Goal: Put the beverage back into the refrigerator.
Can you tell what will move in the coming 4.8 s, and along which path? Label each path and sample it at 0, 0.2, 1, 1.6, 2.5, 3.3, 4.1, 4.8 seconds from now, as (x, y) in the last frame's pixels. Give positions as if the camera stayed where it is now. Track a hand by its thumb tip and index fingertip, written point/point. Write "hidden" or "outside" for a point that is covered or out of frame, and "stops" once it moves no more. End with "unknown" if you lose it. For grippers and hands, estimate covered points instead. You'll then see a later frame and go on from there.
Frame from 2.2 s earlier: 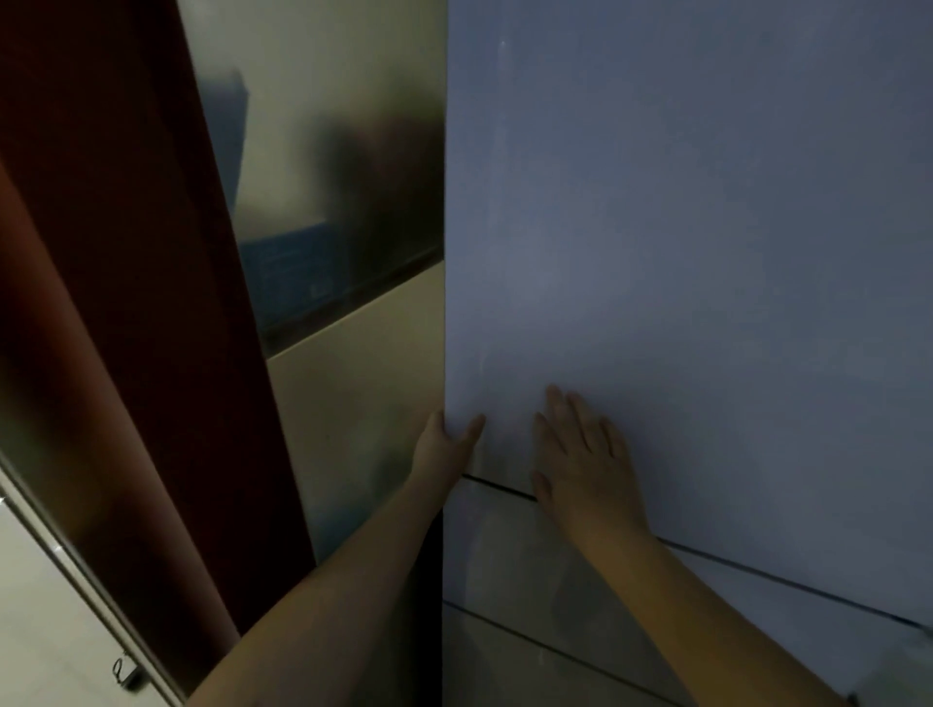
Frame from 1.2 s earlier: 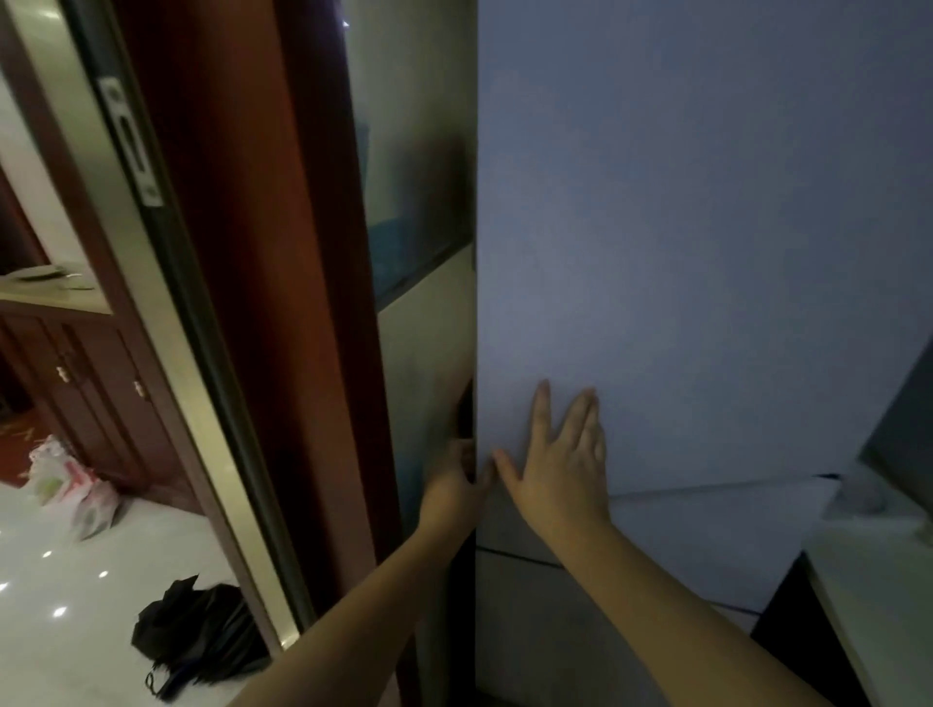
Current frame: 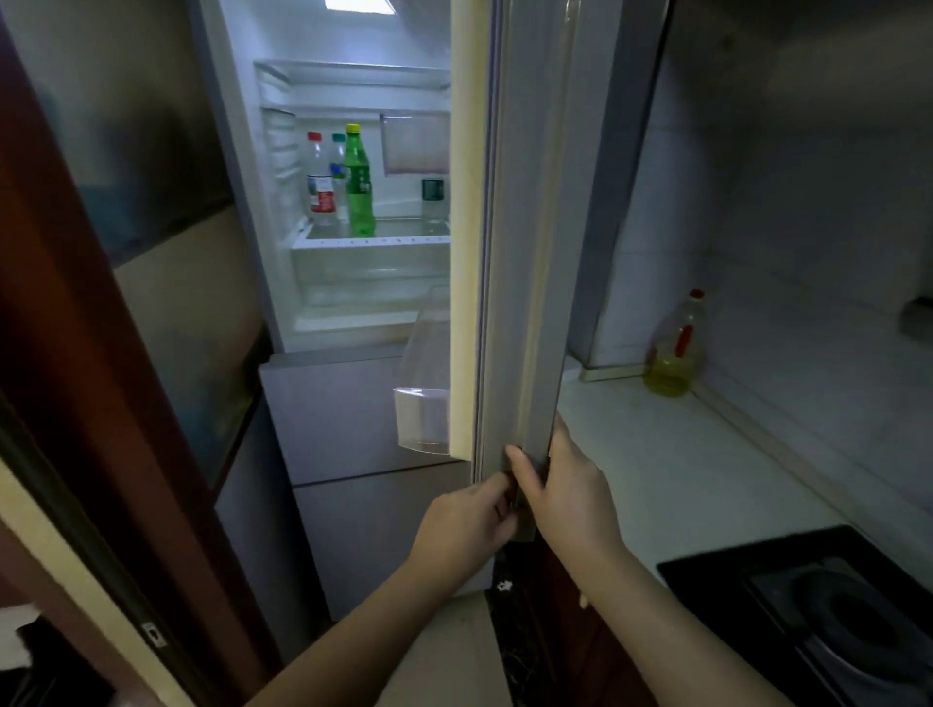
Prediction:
lavender upper refrigerator door: (528, 204) (574, 218) (623, 225) (562, 251) stops
left hand: (515, 514)/(506, 499) (590, 528)/(586, 508) (663, 559)/(653, 504) (710, 642)/(696, 558) outside unknown
right hand: (513, 445)/(547, 402) (594, 445)/(619, 444) (726, 478)/(742, 446) (786, 649)/(801, 594) outside unknown

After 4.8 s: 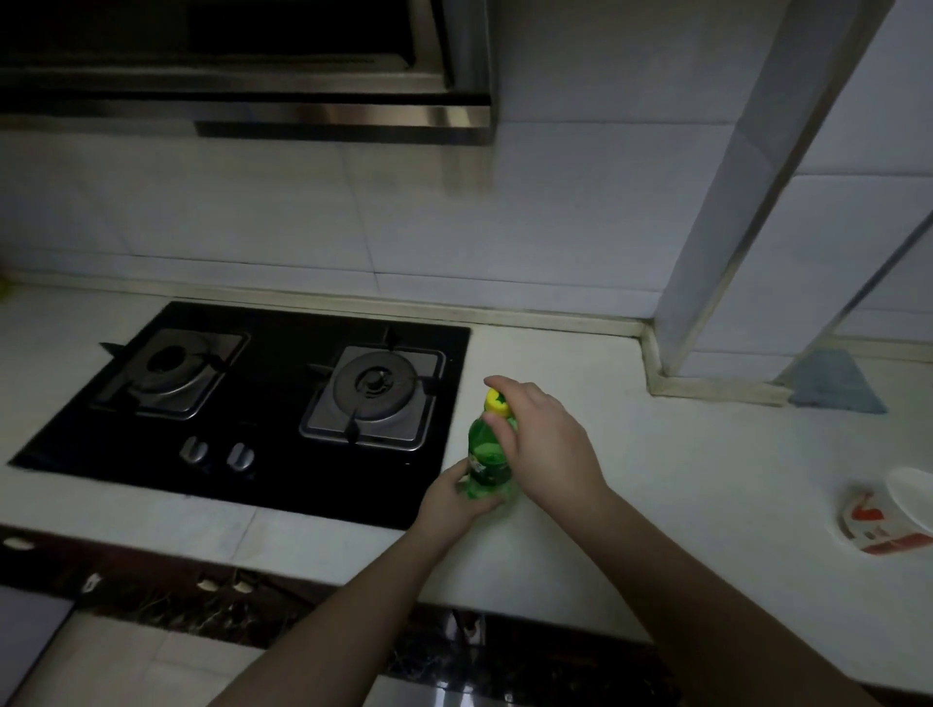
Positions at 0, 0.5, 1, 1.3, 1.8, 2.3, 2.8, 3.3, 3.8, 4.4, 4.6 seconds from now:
green soda bottle with yellow cap: (490, 452) (289, 500) outside outside outside outside outside outside outside outside outside
left hand: (504, 500)/(496, 470) (339, 540)/(330, 505) (61, 650)/(57, 613) outside outside outside outside outside outside outside outside
right hand: (488, 409)/(486, 374) (229, 448)/(241, 396) outside outside outside outside unknown

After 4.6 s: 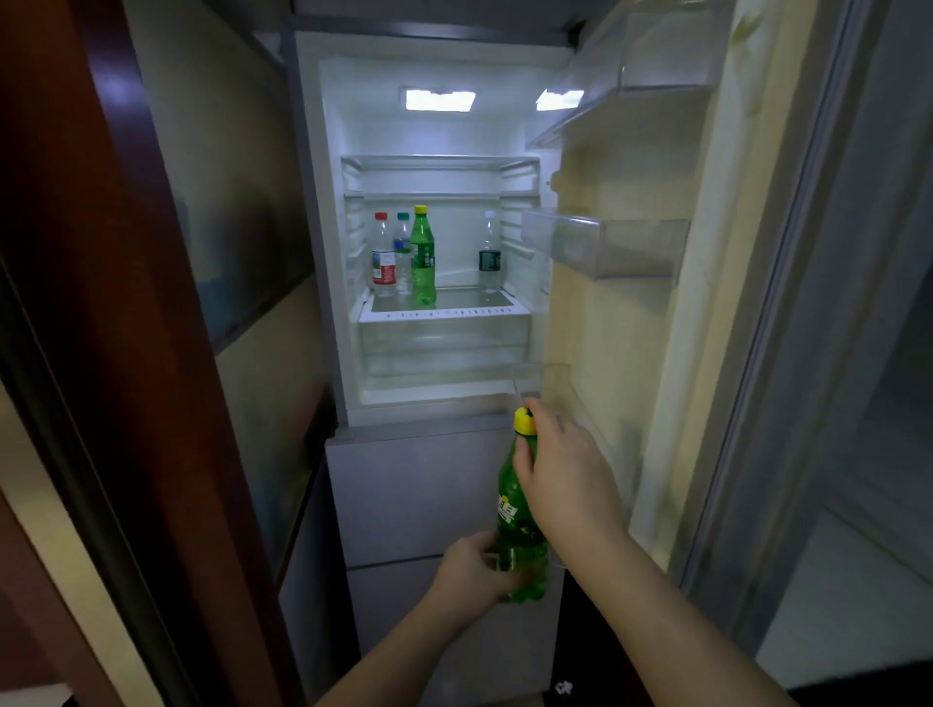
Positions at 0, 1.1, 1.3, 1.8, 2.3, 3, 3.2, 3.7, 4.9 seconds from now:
green soda bottle with yellow cap: (519, 510) (497, 389) (487, 368) (455, 326) (453, 287) (456, 253) (456, 254) (459, 254) (461, 259)
left hand: (540, 573)/(526, 553) (510, 433)/(501, 423) (500, 410)/(489, 403) (465, 361)/(459, 357) (463, 319)/(457, 317) (465, 284)/(461, 281) (466, 288)/(461, 282) (470, 283)/(461, 280) (445, 292)/(431, 291)
right hand: (522, 435)/(523, 403) (502, 317)/(496, 307) (493, 302)/(488, 295) (455, 271)/(454, 263) (452, 234)/(451, 226) (450, 207)/(460, 198) (449, 212)/(458, 208) (460, 216)/(467, 213) (452, 262)/(462, 256)

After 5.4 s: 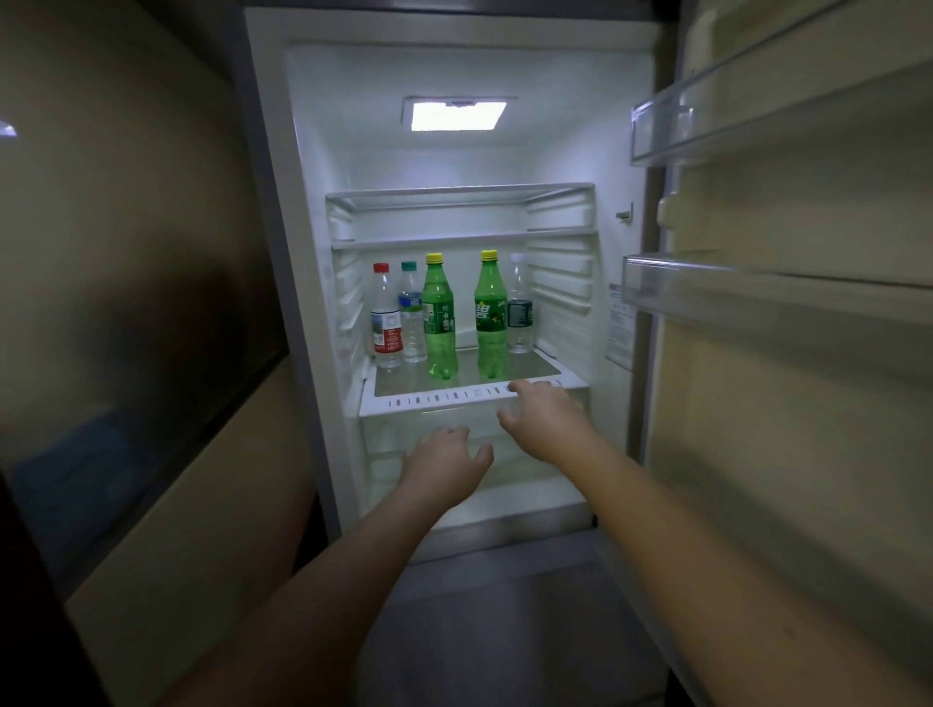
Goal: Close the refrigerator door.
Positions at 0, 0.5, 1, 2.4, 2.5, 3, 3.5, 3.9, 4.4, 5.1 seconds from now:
lavender upper refrigerator door: (795, 328) (795, 328) (795, 328) hidden hidden hidden hidden hidden (603, 425) (527, 345)
left hand: (486, 443)/(462, 427) (523, 531)/(481, 496) outside/(510, 632) unknown
right hand: (503, 405)/(514, 384) (548, 481)/(543, 455) (630, 655)/(603, 595) unknown

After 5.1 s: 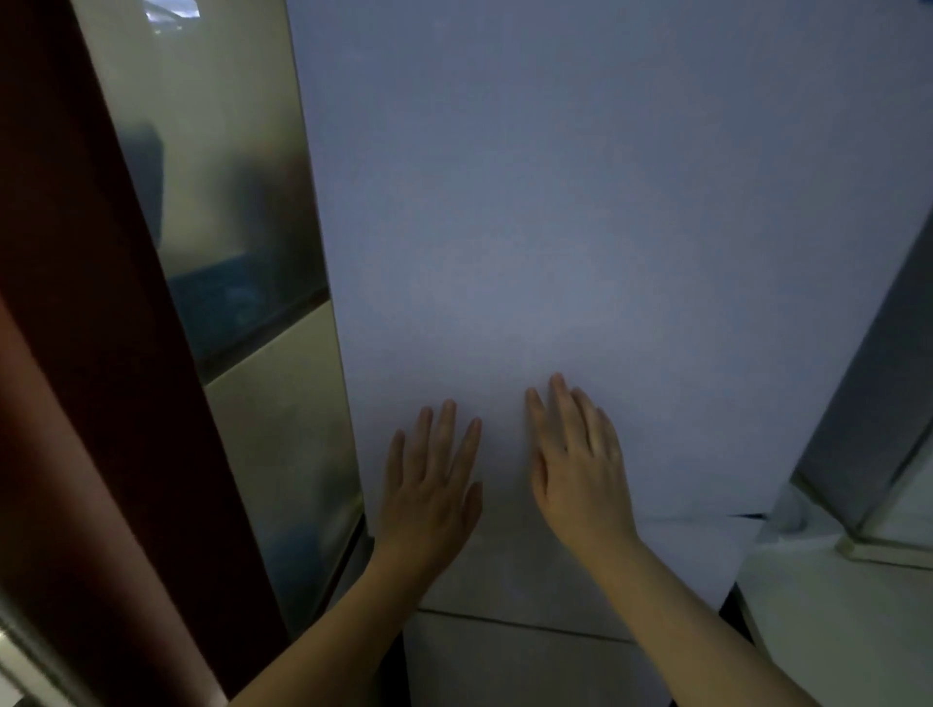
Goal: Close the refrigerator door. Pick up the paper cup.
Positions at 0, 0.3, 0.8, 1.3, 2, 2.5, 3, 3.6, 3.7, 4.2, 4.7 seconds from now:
lavender upper refrigerator door: (598, 241) (600, 247) (623, 234) (607, 248) (607, 248) (607, 248) (607, 248) hidden hidden hidden hidden
left hand: (475, 487)/(465, 423) (479, 467)/(466, 408) (484, 444)/(467, 408) (496, 454)/(481, 408) outside/(513, 608) outside unknown
right hand: (546, 449)/(540, 393) (535, 443)/(529, 385) (528, 447)/(530, 390) (535, 474)/(537, 429) outside/(587, 635) outside unknown

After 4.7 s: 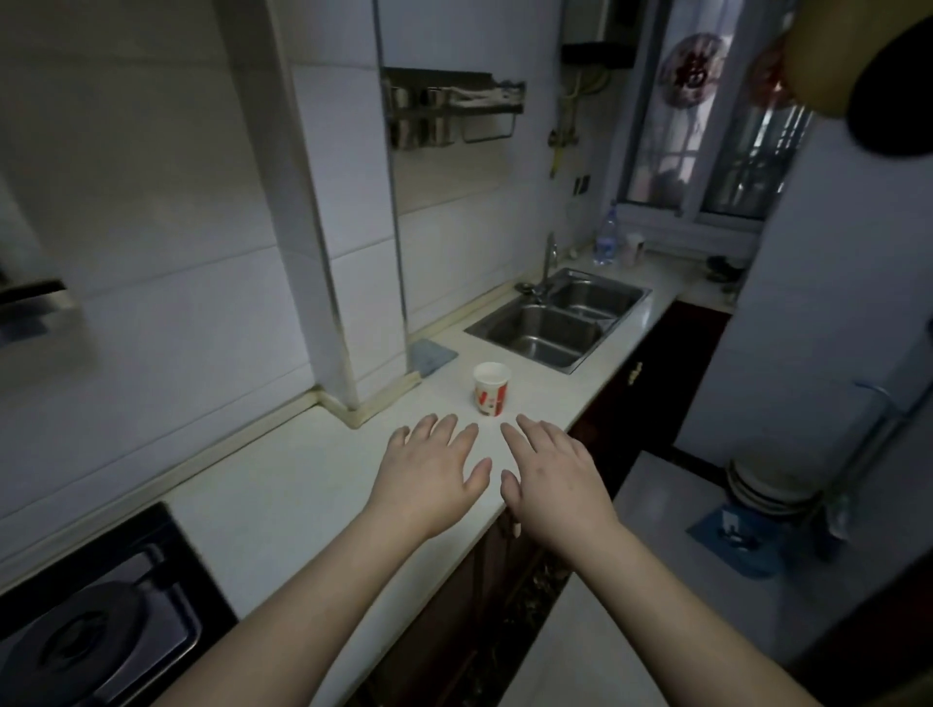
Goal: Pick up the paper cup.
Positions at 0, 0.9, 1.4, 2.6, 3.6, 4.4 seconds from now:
white and red paper cup: (491, 388) (491, 388) (491, 388) (485, 388) (485, 389) (488, 369)
left hand: (488, 455)/(476, 415) (537, 379)/(525, 356) (505, 373)/(492, 369) (482, 407)/(481, 403) (489, 411)/(493, 411) (479, 396)/(492, 392)
right hand: (502, 469)/(504, 418) (544, 397)/(542, 367) (517, 381)/(514, 358) (499, 393)/(468, 367) (498, 389)/(468, 372) (499, 367)/(467, 346)

